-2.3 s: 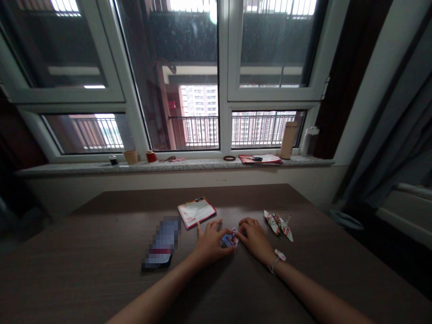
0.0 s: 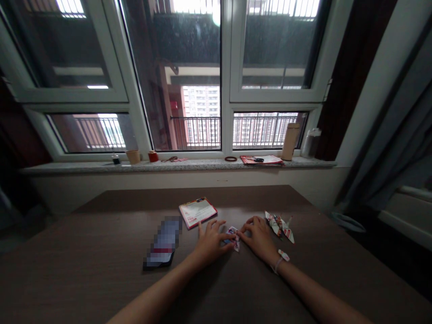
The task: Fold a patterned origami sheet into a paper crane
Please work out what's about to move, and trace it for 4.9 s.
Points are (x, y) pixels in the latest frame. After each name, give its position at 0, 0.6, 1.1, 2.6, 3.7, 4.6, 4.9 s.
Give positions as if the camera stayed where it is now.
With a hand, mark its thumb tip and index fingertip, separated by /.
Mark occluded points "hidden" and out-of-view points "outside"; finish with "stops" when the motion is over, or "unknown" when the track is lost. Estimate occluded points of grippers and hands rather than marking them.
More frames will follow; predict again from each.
right hand: (238, 232)/(241, 234) (239, 235)/(240, 234) (241, 234)/(241, 234) (238, 249)/(240, 234) (238, 247)/(241, 234) (241, 240)/(243, 235) (241, 233)/(243, 234)

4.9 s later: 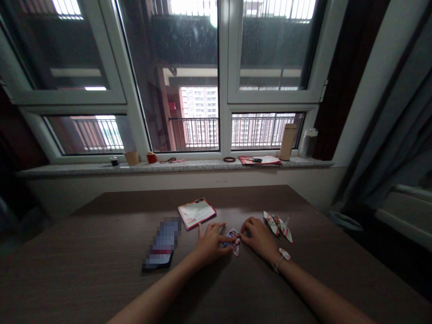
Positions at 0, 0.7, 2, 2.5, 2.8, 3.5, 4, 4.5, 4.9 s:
left hand: (234, 249)/(236, 240) (234, 249)/(235, 239) (233, 249)/(234, 239) (230, 246)/(233, 235) (230, 247)/(232, 235) (229, 248)/(231, 235) (228, 247)/(232, 234) (231, 247)/(232, 234) (229, 240)/(232, 237)
right hand: (240, 233)/(243, 234) (242, 232)/(241, 233) (238, 258)/(240, 237) (237, 253)/(236, 232) (237, 249)/(234, 231) (236, 253)/(233, 234) (241, 241)/(237, 235) (240, 242)/(235, 241) (239, 241)/(236, 241)

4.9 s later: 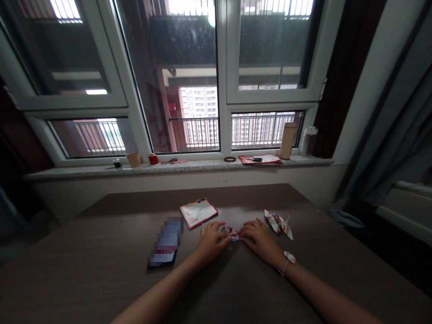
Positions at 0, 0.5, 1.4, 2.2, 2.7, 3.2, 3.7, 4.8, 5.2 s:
left hand: (231, 238)/(233, 235) (230, 241)/(231, 236) (234, 247)/(237, 239) stops
right hand: (241, 239)/(238, 239) (244, 233)/(241, 235) (243, 232)/(244, 230) (243, 234)/(240, 236) (242, 238)/(238, 239) stops

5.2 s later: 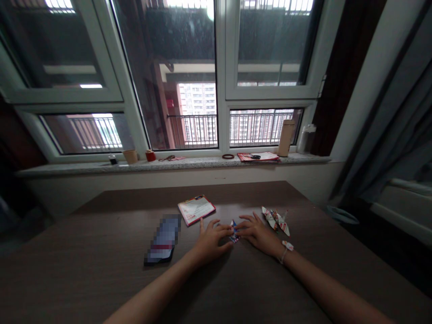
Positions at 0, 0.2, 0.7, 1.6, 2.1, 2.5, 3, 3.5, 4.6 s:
left hand: (232, 245)/(235, 233) (232, 245)/(235, 234) (231, 245)/(234, 235) (228, 240)/(233, 231) (228, 239)/(231, 233) (227, 238)/(232, 232) (224, 236)/(231, 232) (229, 238)/(230, 233) (229, 238)/(229, 233)
right hand: (241, 236)/(232, 236) (241, 236)/(233, 236) (242, 232)/(236, 234) (240, 234)/(233, 235) (240, 235)/(233, 237) (239, 235)/(231, 237) (237, 238)/(231, 236) (235, 237)/(230, 233) (239, 231)/(242, 233)

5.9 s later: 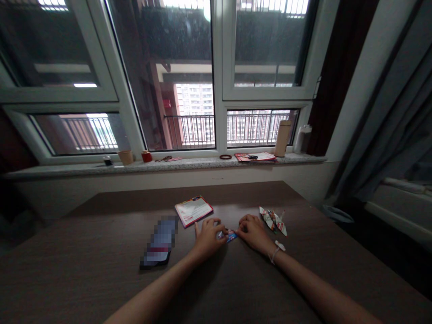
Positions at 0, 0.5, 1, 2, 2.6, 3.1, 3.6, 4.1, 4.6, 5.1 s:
right hand: (237, 230)/(240, 233) (235, 228)/(236, 231) (235, 232)/(233, 229) (235, 234)/(232, 229) (235, 235)/(229, 235) (235, 236)/(230, 235) (234, 238)/(232, 238) (236, 236)/(231, 235) (236, 230)/(237, 231) (236, 229)/(237, 231)

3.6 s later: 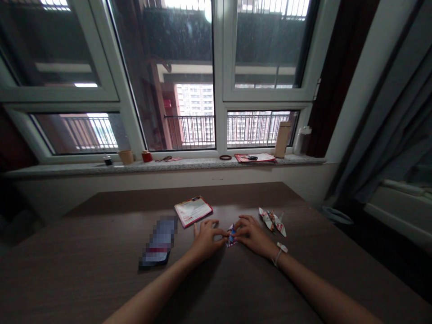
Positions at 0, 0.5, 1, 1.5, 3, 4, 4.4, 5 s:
right hand: (234, 239)/(232, 239) (236, 237)/(231, 236) (235, 230)/(237, 232) (235, 230)/(236, 232) (243, 232)/(240, 233) (235, 230)/(236, 235) (233, 233)/(235, 233) (232, 238)/(235, 233)

